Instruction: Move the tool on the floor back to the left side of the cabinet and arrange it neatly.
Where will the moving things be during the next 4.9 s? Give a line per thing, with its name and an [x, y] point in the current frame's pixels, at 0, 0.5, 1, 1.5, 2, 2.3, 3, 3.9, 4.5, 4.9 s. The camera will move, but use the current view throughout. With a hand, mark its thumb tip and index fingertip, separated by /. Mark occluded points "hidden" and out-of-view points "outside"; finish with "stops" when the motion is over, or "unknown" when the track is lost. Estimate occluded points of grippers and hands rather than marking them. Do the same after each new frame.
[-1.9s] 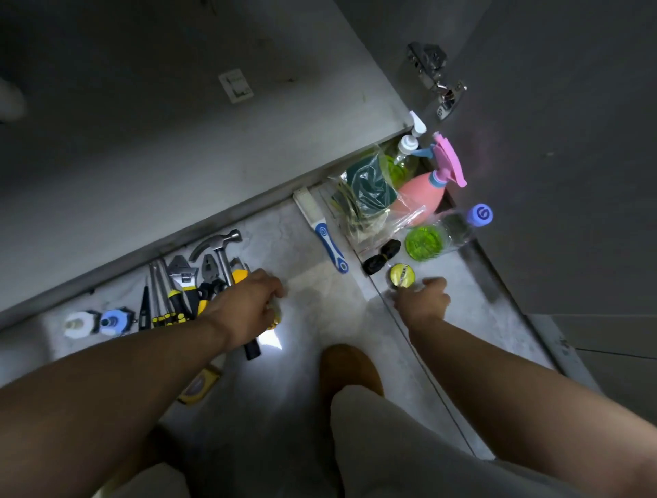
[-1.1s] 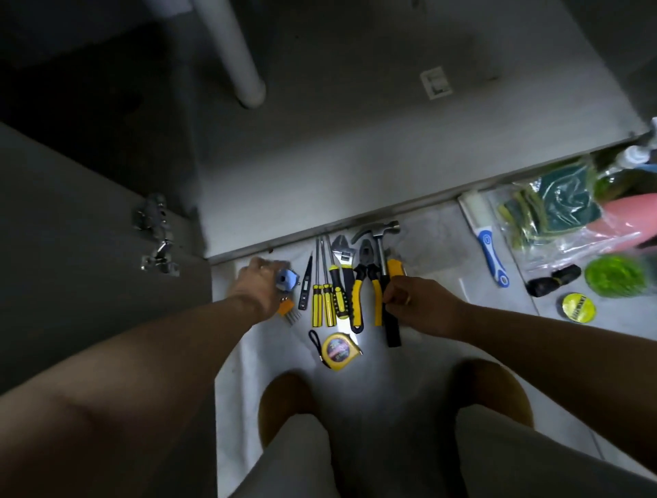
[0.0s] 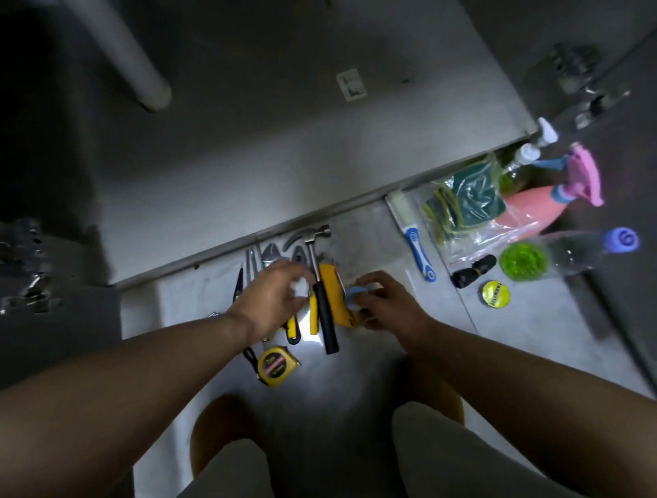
small white bottle: [301, 287] [398, 280] [391, 275] [378, 251] [427, 300] [454, 297] [473, 304] stops
small blue bottle: [356, 297] [467, 325] [426, 296] [408, 276] [517, 331] [532, 302] stops
yellow tape measure: [275, 366] [275, 366] [275, 366] [275, 366] [275, 366] [275, 366] [275, 366] [271, 371] [321, 316] [369, 235]
hex key set in orange holder: [219, 329] [219, 329] [219, 329] [219, 329] [219, 329] [219, 329] [219, 329] [227, 350] [240, 324] [302, 306]
left hand: [307, 297]/[316, 281] [408, 295]/[406, 282] [399, 292]/[392, 273] [385, 261]/[380, 251] [435, 314]/[434, 302] [461, 308]/[459, 300] [314, 306]/[316, 296] [221, 354]/[217, 332] [239, 322]/[235, 325] [294, 301]/[294, 297]
right hand: [353, 296]/[360, 289] [478, 322]/[470, 323] [429, 288]/[433, 288] [413, 268]/[421, 273] [535, 325]/[532, 333] [539, 306]/[535, 313] [387, 300]/[387, 307] [294, 380]/[254, 359] [315, 329]/[326, 289] [360, 247]/[375, 223]

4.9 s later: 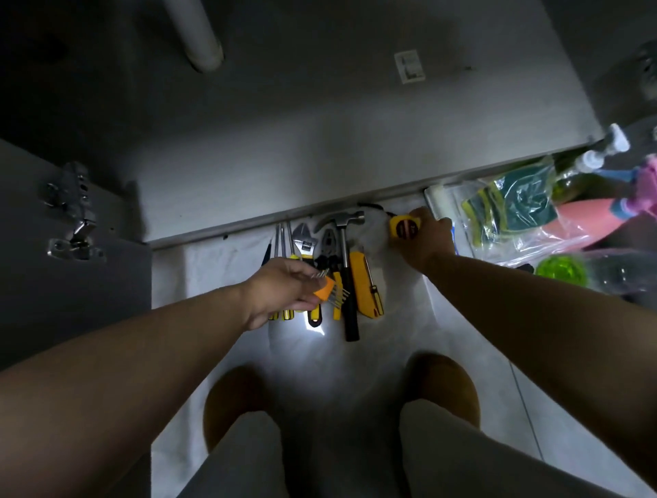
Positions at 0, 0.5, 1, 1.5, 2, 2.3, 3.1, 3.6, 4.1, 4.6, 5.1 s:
hex key set in orange holder: [328, 290] [381, 280] [424, 270] stops
claw hammer: [346, 275] [346, 275] [346, 275] [346, 275] [346, 275] [346, 275] [348, 288] [231, 315] [184, 310] [173, 309] [173, 309]
yellow-handled pliers: [328, 257] [328, 257] [328, 257] [328, 257] [328, 257] [328, 257] [328, 257] [328, 257] [327, 276] [334, 284] [299, 285]
adjustable wrench: [304, 244] [304, 244] [304, 244] [304, 244] [304, 244] [304, 244] [303, 269] [287, 283] [287, 283] [287, 283] [294, 279]
yellow striped screwdriver: [276, 244] [276, 244] [276, 244] [276, 244] [276, 244] [276, 244] [263, 333] [264, 300] stops
yellow striped screwdriver: [284, 243] [284, 243] [284, 243] [284, 243] [284, 243] [284, 243] [285, 324] [288, 293] stops
yellow utility knife: [362, 281] [362, 281] [362, 281] [362, 294] [358, 287] [362, 272] [334, 294] stops
left hand: [324, 284]/[322, 280] [345, 286]/[349, 279] [320, 298]/[329, 268] [306, 300]/[318, 277] [296, 297]/[308, 293] [295, 321]/[304, 274] [322, 281]/[317, 294] [250, 312]/[257, 317] [203, 326]/[203, 299] [265, 296]/[258, 285] [327, 287]/[319, 291]
right hand: [394, 239]/[412, 216] [391, 284]/[388, 290] [418, 284]/[423, 270] [356, 276]/[355, 274] [365, 329]/[362, 321] [352, 308]/[355, 304] [340, 319]/[344, 320] [300, 317]/[310, 329] [313, 301]/[344, 279] [346, 304]/[352, 304] [311, 307]/[314, 299]

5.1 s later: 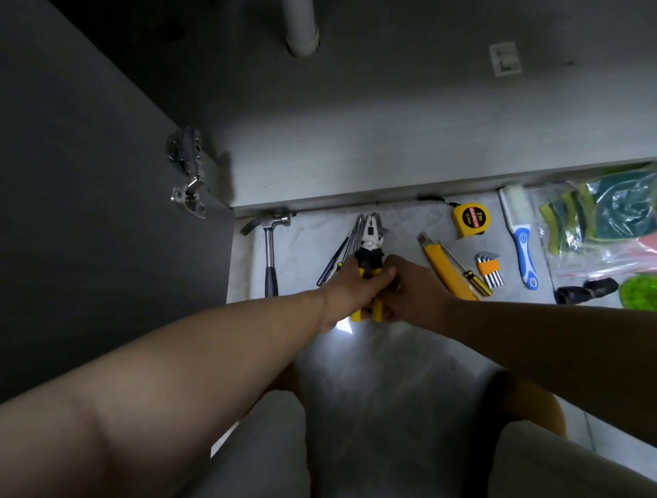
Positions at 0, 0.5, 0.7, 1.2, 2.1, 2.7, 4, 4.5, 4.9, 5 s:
yellow-handled pliers: [370, 263] [293, 260] stops
adjustable wrench: [373, 253] [374, 253] [383, 255] [406, 269] [357, 270] [322, 262] [318, 250] stops
screwdriver with thick black and yellow grip: [359, 263] [359, 263] [359, 263] [359, 263] [359, 263] [422, 244] [382, 266] [335, 263] [331, 256] [338, 256]
yellow striped screwdriver: [336, 271] [336, 271] [336, 271] [339, 253] [402, 308] [402, 308] [402, 308] [402, 308] [402, 296] [406, 296]
yellow striped screwdriver: [350, 274] [350, 274] [350, 274] [348, 272] [410, 301] [410, 301] [410, 301] [399, 279] [407, 282] [408, 275]
black voltage tester pen: [332, 263] [332, 263] [332, 263] [331, 241] [360, 262] [388, 282] stops
left hand: [395, 269]/[385, 273] [315, 273]/[293, 262] [302, 270]/[278, 259] [339, 281]/[335, 249] [367, 270]/[366, 275] [317, 293]/[325, 256] [390, 276]/[380, 288] [345, 282]/[330, 287] [337, 280]/[320, 263] [364, 278]/[350, 275]
right hand: [376, 287]/[379, 281] [377, 300]/[368, 264] [393, 296]/[380, 267] [412, 297]/[418, 278] [363, 292]/[358, 291] [432, 271]/[435, 234] [378, 293]/[393, 294] [403, 296]/[412, 276] [422, 312]/[418, 302] [416, 305]/[416, 300]

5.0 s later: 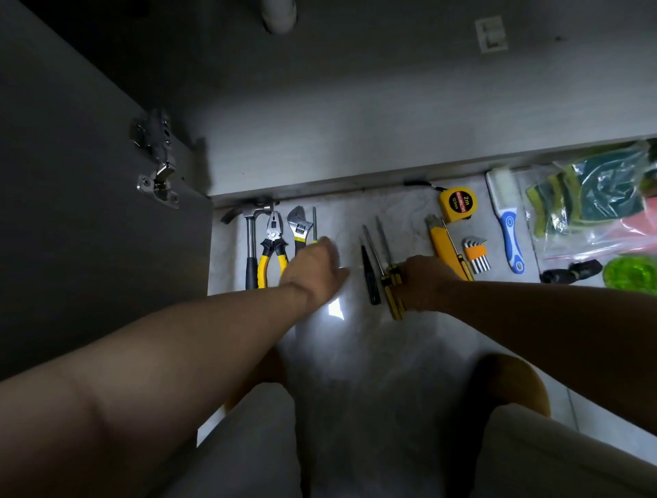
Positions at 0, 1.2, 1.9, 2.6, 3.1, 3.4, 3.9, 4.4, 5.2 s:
yellow striped screwdriver: [387, 284] [332, 265] [331, 231] [356, 259] [356, 259] [356, 259] [356, 259] [345, 228] [329, 231]
yellow striped screwdriver: [391, 263] [348, 261] [360, 281] [400, 265] [400, 265] [400, 265] [400, 265] [364, 278] [351, 269]
small yellow screwdriver: [460, 257] [460, 257] [460, 257] [460, 247] [459, 241] [465, 240] [377, 249] [362, 252] [362, 252]
yellow utility knife: [446, 249] [446, 249] [446, 249] [446, 249] [446, 249] [446, 249] [446, 249] [421, 251] [377, 229]
black voltage tester pen: [371, 276] [371, 276] [381, 261] [571, 242] [620, 248] [607, 249] [519, 255] [455, 252] [455, 252]
left hand: [350, 267]/[335, 264] [326, 277]/[323, 275] [353, 275]/[353, 256] [458, 279]/[473, 254] [471, 276]/[477, 255] [470, 288]/[466, 271] [379, 280]/[378, 263] [350, 284]/[355, 251] [347, 294]/[346, 259]
right hand: [403, 292]/[403, 287] [351, 288]/[360, 289] [387, 275]/[384, 250] [490, 276]/[502, 277] [493, 275]/[506, 279] [491, 274]/[501, 280] [465, 271]/[472, 264] [418, 280]/[433, 260] [380, 281]/[362, 258]

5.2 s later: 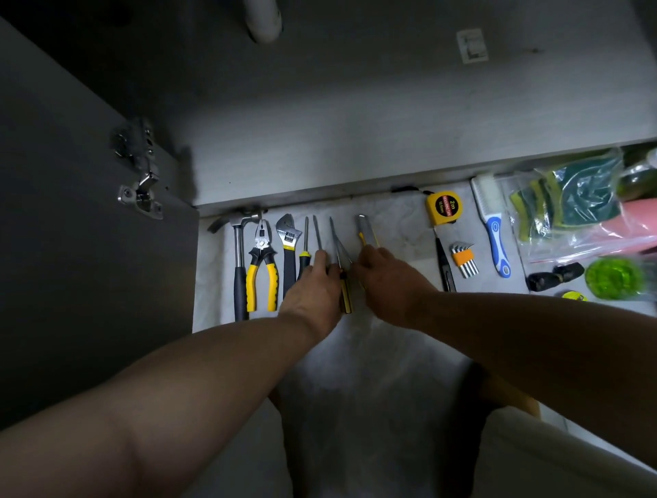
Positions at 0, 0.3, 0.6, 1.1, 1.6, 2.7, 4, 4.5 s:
yellow striped screwdriver: [318, 239] [317, 244] [322, 238] [318, 237] [315, 235] [323, 266] stops
yellow striped screwdriver: [342, 277] [340, 268] [336, 241] [340, 266] stops
small yellow screwdriver: [346, 254] [354, 260] [359, 271] stops
yellow utility knife: [366, 236] [370, 253] [360, 239] [383, 256] [383, 256] [386, 248] [375, 250] [375, 250]
left hand: [338, 302]/[336, 267] [345, 309]/[352, 263] [340, 294]/[346, 260] [323, 296]/[348, 251] [356, 293]/[351, 256] [373, 298]/[397, 255] [245, 297]/[226, 280] [248, 300]/[246, 293]
right hand: [371, 288]/[352, 266] [372, 293]/[352, 270] [372, 283]/[358, 254] [383, 282]/[396, 260] [387, 281]/[400, 260] [430, 285]/[425, 245] [355, 290]/[344, 283] [350, 289]/[345, 287]

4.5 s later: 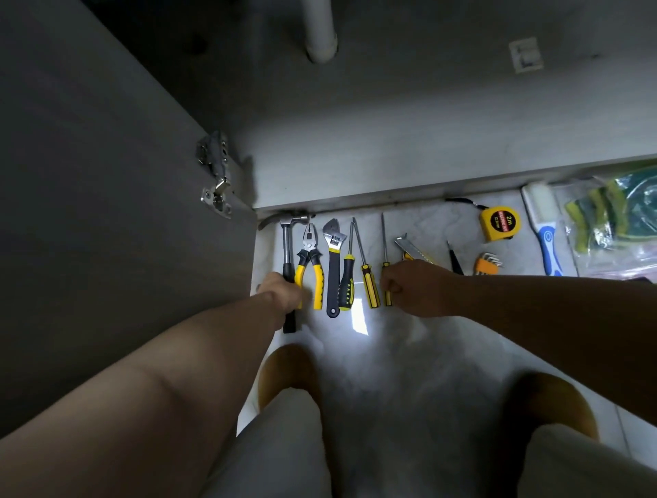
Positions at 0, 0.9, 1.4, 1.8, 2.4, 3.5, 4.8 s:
claw hammer: [288, 269] [361, 302] [432, 303] [423, 301] [531, 169] [330, 137] [269, 129]
yellow-handled pliers: [309, 262] [309, 262] [311, 264] [305, 265] [419, 158] [478, 126] [372, 164]
left hand: [294, 298]/[293, 291] [359, 339]/[371, 326] [331, 276]/[302, 271] [335, 283]/[323, 284] [472, 194]/[460, 192] [361, 144]/[331, 127] [278, 163]/[267, 146]
right hand: [393, 292]/[388, 290] [351, 276]/[364, 293] [410, 280]/[406, 291] [402, 284]/[404, 292] [534, 121]/[529, 111] [493, 109]/[477, 104] [370, 167]/[370, 161]

